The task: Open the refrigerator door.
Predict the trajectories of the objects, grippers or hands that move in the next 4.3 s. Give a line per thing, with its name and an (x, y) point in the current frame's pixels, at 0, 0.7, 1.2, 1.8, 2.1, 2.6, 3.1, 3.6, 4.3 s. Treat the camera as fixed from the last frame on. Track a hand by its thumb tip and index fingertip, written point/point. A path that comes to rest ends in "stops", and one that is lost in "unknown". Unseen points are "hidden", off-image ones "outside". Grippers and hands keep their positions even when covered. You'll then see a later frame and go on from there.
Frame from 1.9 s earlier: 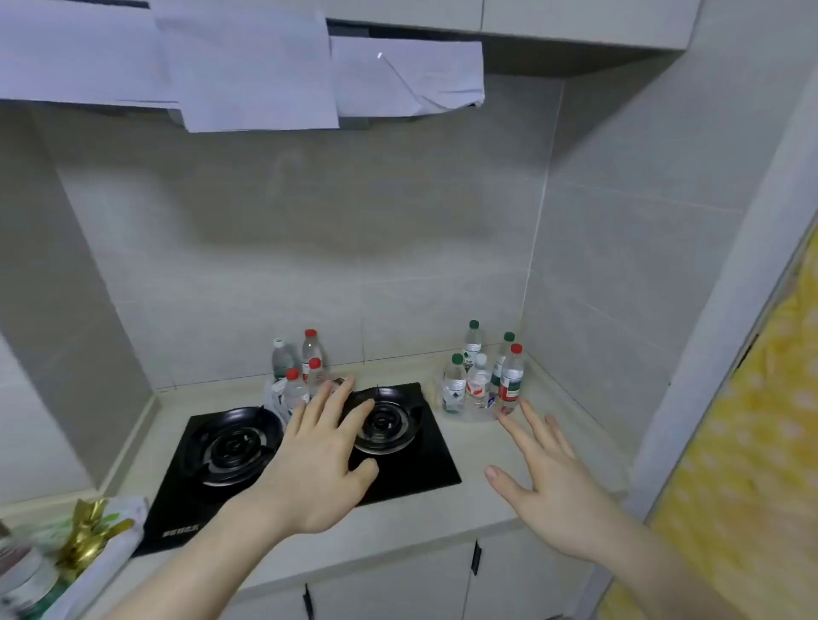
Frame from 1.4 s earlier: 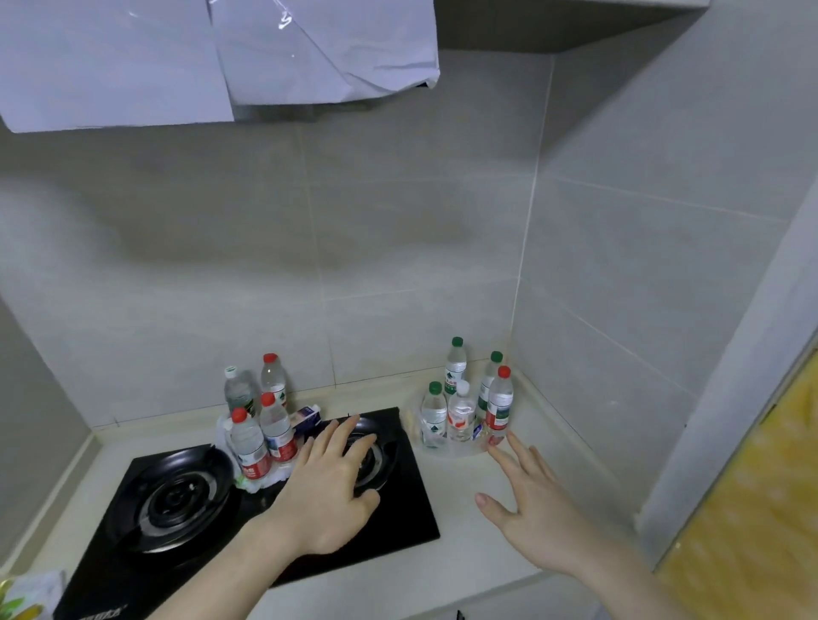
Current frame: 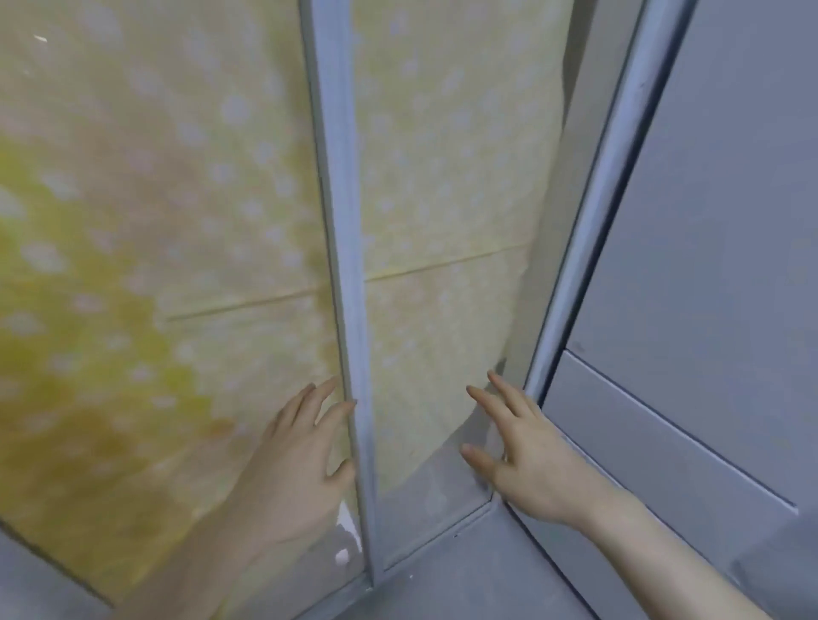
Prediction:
white upper refrigerator door: (722, 243) (722, 243) (722, 243) (761, 122) (766, 130) (740, 148) (794, 179) outside outside
left hand: (352, 454)/(355, 396) (605, 292)/(601, 262) (626, 260)/(610, 216) (629, 216)/(620, 219) (625, 220)/(616, 220) (592, 246)/(580, 244) (575, 304)/(579, 295) (622, 400)/(657, 405) (555, 376)/(585, 377)
right hand: (463, 438)/(469, 377) (707, 330)/(727, 289) (718, 312)/(763, 275) (727, 313)/(782, 276) (721, 304)/(773, 265) (695, 315)/(746, 269) (676, 350)/(731, 288) (693, 420)/outside (681, 462)/(728, 413)

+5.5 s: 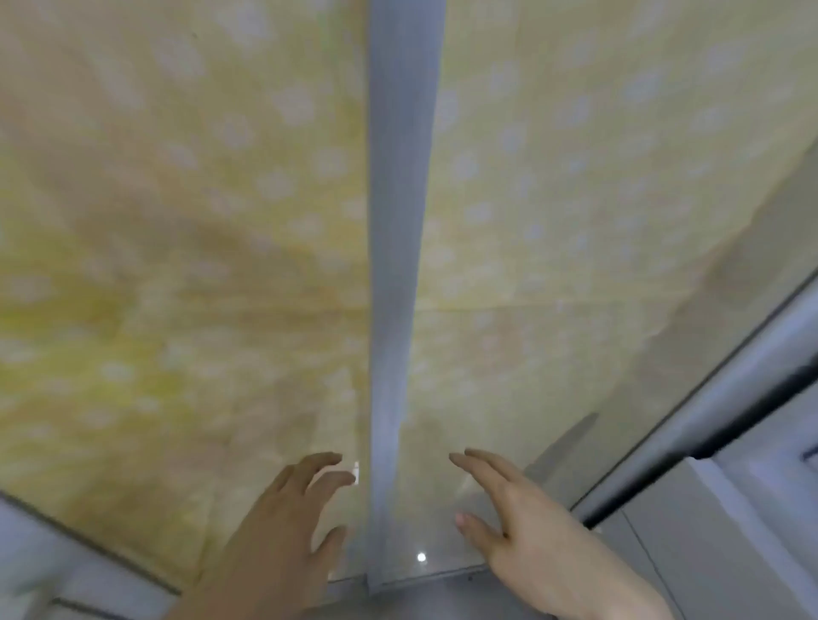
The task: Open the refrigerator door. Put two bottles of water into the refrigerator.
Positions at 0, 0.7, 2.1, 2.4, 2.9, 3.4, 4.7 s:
left hand: (342, 534)/(359, 481) outside unknown
right hand: (453, 505)/(449, 442) outside outside outside outside outside outside

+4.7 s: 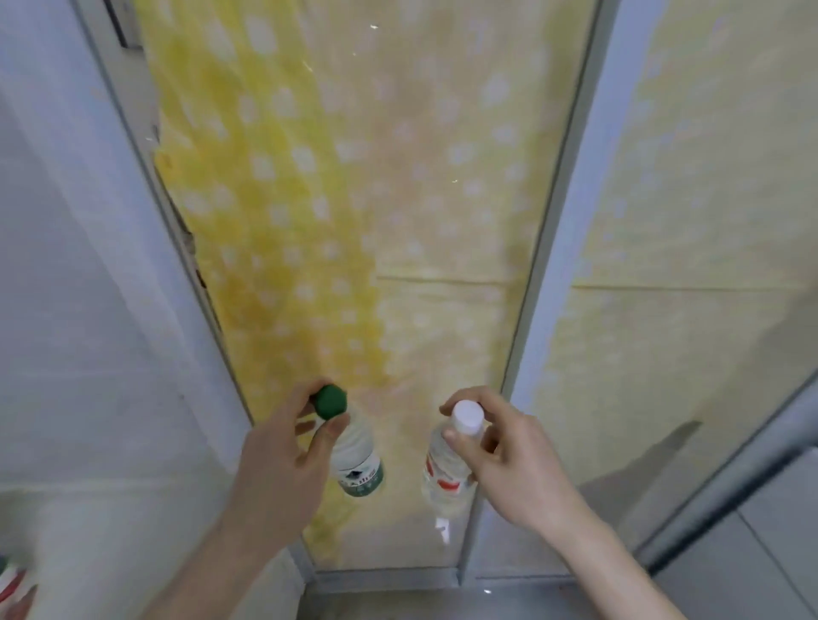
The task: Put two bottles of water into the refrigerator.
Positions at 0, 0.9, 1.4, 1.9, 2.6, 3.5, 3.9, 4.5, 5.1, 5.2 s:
green-capped water bottle: (350, 447) outside outside outside outside outside outside outside outside outside
white-capped water bottle: (451, 458) outside outside outside outside outside outside outside outside outside
left hand: (343, 414)/(341, 388) outside outside outside outside outside outside outside outside outside
right hand: (446, 433)/(450, 415) outside outside outside outside outside outside outside outside outside

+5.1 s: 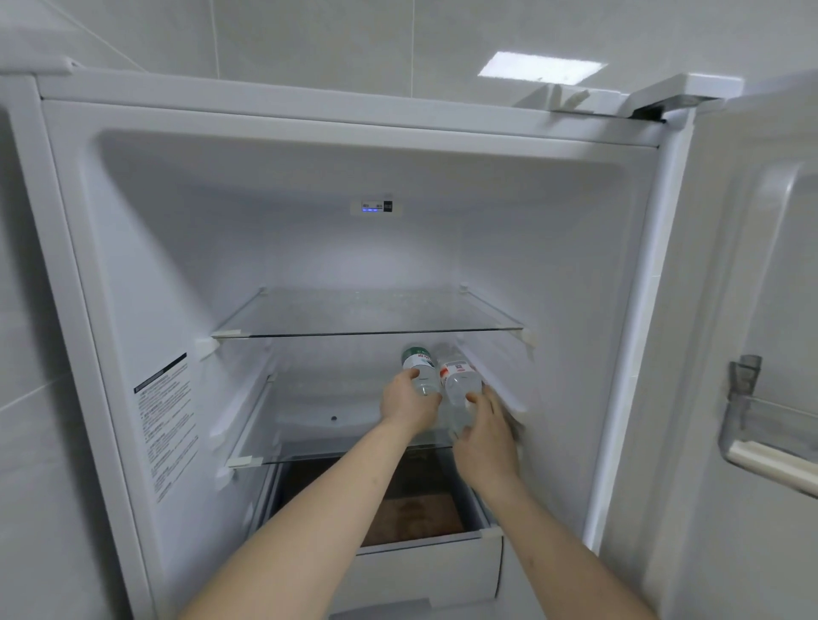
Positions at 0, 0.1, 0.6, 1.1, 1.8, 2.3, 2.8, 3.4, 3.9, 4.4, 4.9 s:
left hand: (439, 393)/(416, 369) (446, 392)/(425, 370) (422, 401)/(427, 381) (254, 538)/(280, 495) unknown
right hand: (459, 437)/(464, 397) (463, 441)/(466, 397) (458, 456)/(460, 409) (376, 528)/(365, 475) outside unknown

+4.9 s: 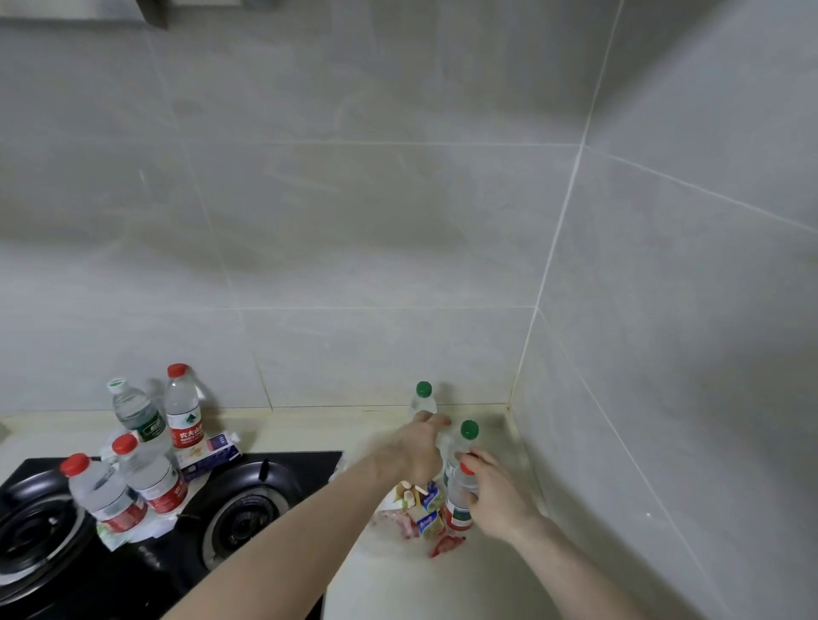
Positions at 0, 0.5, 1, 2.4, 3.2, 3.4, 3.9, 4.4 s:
green-capped water bottle: (460, 450) (464, 462) (455, 457) (409, 541) outside hidden hidden hidden
red-capped water bottle: (460, 499) (476, 501) (471, 500) (484, 610) hidden hidden hidden hidden
left hand: (425, 454)/(446, 418) (452, 450)/(475, 433) (456, 433)/(452, 421) (417, 527)/(426, 499) unknown
right hand: (477, 496)/(457, 455) (503, 494)/(485, 477) (482, 486)/(478, 471) (485, 596)/(485, 578) unknown

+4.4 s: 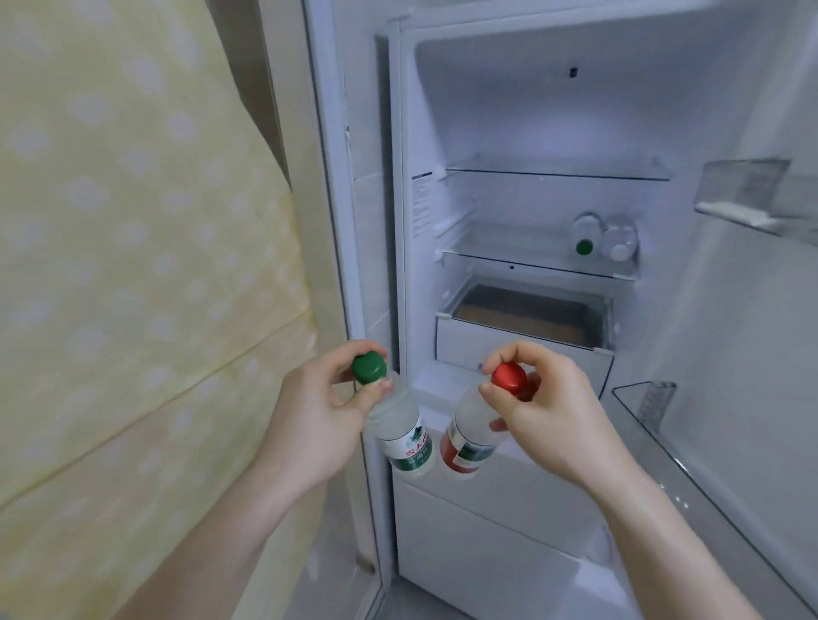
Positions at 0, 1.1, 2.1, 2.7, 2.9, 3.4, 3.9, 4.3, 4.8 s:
green-capped water bottle: (397, 421) (468, 231) (488, 201) (507, 206) (512, 210) (523, 215) stops
red-capped water bottle: (479, 423) (548, 255) (551, 228) stops
left hand: (386, 381)/(387, 359) (458, 219)/(457, 204) (482, 199)/(480, 189) (502, 211)/(494, 202) (506, 222)/(503, 209) (526, 232)/(521, 216) (519, 224)/(527, 222) (475, 247)/(484, 243) (466, 279)/(475, 267)
right hand: (487, 385)/(487, 377) (556, 231)/(563, 224) (542, 242)/(536, 233) (539, 248)/(536, 236) (536, 252)/(534, 238) (533, 254)/(529, 239) (534, 253)/(531, 236) (527, 252)/(524, 232) (508, 291)/(510, 264)

